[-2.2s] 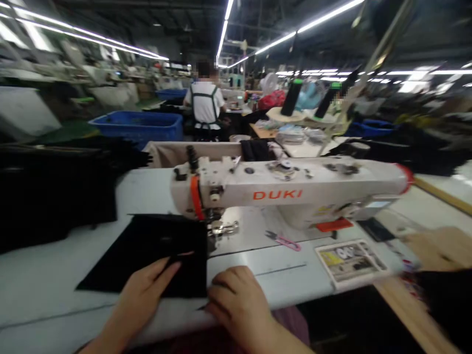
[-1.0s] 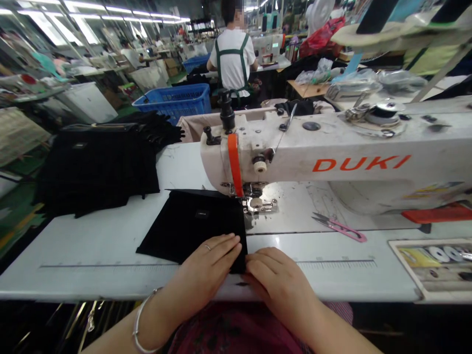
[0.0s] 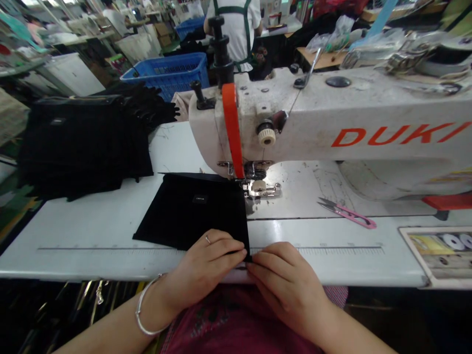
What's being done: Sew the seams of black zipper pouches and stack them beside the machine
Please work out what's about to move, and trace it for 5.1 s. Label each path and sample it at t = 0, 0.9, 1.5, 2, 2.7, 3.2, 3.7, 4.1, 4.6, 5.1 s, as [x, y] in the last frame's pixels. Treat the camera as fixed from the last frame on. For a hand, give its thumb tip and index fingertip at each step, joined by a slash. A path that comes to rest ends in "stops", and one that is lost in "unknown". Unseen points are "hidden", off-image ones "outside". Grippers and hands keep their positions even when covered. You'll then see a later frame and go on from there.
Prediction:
black zipper pouch: [198, 211] [192, 201] [192, 175] [189, 160] [185, 159] [169, 196] [209, 257] [209, 253] [201, 242] [193, 231]
left hand: [234, 263]/[247, 257] [232, 250]/[243, 251] [232, 209]/[241, 210] [235, 187]/[240, 190] [234, 187]/[240, 187] [232, 188]/[239, 190] [226, 211]/[237, 195] [226, 205]/[241, 194] [215, 300]/[240, 281] [154, 255]/[167, 259]
right hand: [257, 274]/[244, 269] [252, 259]/[238, 251] [249, 221]/[239, 214] [249, 215]/[239, 205] [249, 211]/[239, 206] [248, 212]/[238, 206] [248, 212]/[240, 210] [250, 214]/[241, 211] [260, 244]/[245, 235] [227, 225]/[235, 214]

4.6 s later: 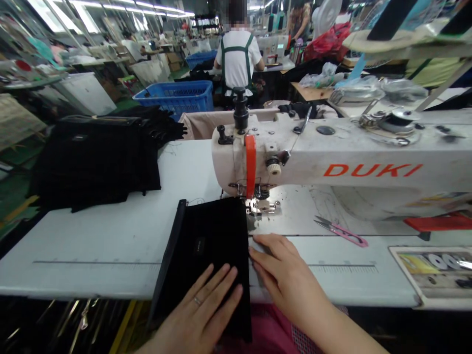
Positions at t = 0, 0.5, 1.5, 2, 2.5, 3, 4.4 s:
black zipper pouch: [205, 258] [201, 246] [209, 261] [209, 261] [209, 260] [209, 259] [206, 211]
left hand: [218, 320]/[243, 299] [165, 269]/[175, 274] [236, 340]/[253, 337] [226, 337]/[247, 334] [233, 342]/[246, 334] [233, 336]/[245, 342] [233, 260]/[242, 261]
right hand: [261, 260]/[247, 251] [232, 240]/[238, 230] [242, 349]/[242, 352] [244, 348]/outside outside [260, 348]/[248, 339] [253, 264]/[242, 258]

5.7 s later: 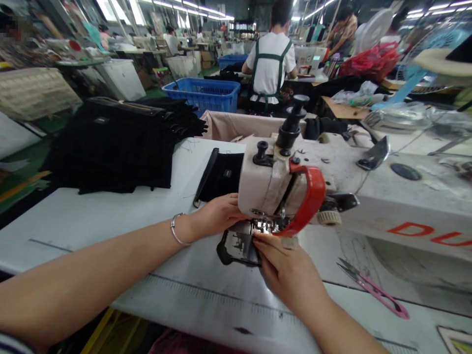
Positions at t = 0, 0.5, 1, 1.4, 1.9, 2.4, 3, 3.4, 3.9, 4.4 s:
black zipper pouch: [223, 179] [220, 179] [218, 235] [216, 301] [200, 288] [197, 267] [200, 268] [201, 266] [199, 264] [201, 240]
right hand: [265, 253]/[253, 242] [288, 226]/[287, 229] [286, 230]/[285, 230] [277, 244]/[267, 242] [263, 258]/[250, 252] [277, 323]/[258, 324] [258, 333]/[259, 341] [262, 333]/[266, 353] [265, 326]/[253, 313] [258, 299]/[244, 280]

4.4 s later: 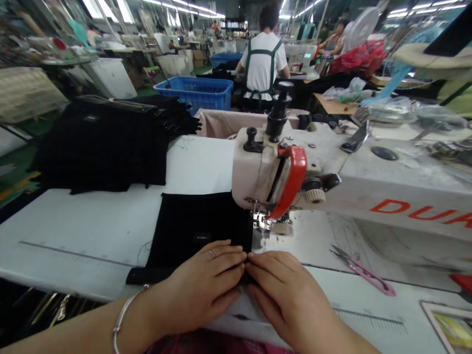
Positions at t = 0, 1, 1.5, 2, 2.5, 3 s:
black zipper pouch: [198, 234] [207, 189] [205, 198] [204, 190] [202, 191] [197, 190]
left hand: [239, 288]/[250, 272] [239, 233]/[246, 228] [245, 237]/[250, 238] [247, 222]/[250, 226] [246, 219]/[250, 222] [241, 221]/[245, 221]
right hand: [255, 286]/[241, 269] [265, 234]/[261, 231] [258, 244]/[254, 243] [262, 232]/[256, 230] [261, 229]/[254, 224] [258, 229]/[255, 229]

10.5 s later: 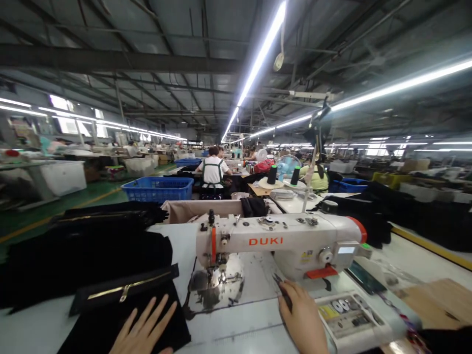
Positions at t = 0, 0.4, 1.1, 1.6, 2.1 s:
black zipper pouch: [125, 313] outside outside outside [210, 352]
left hand: [167, 350]/[176, 312] [160, 326]/[169, 307] outside [192, 334]/[201, 317] [197, 338]/[196, 328]
right hand: [286, 297]/[282, 285] [280, 303]/[278, 289] [222, 352]/[207, 322] [241, 342]/[243, 342] [239, 343]/[240, 351]

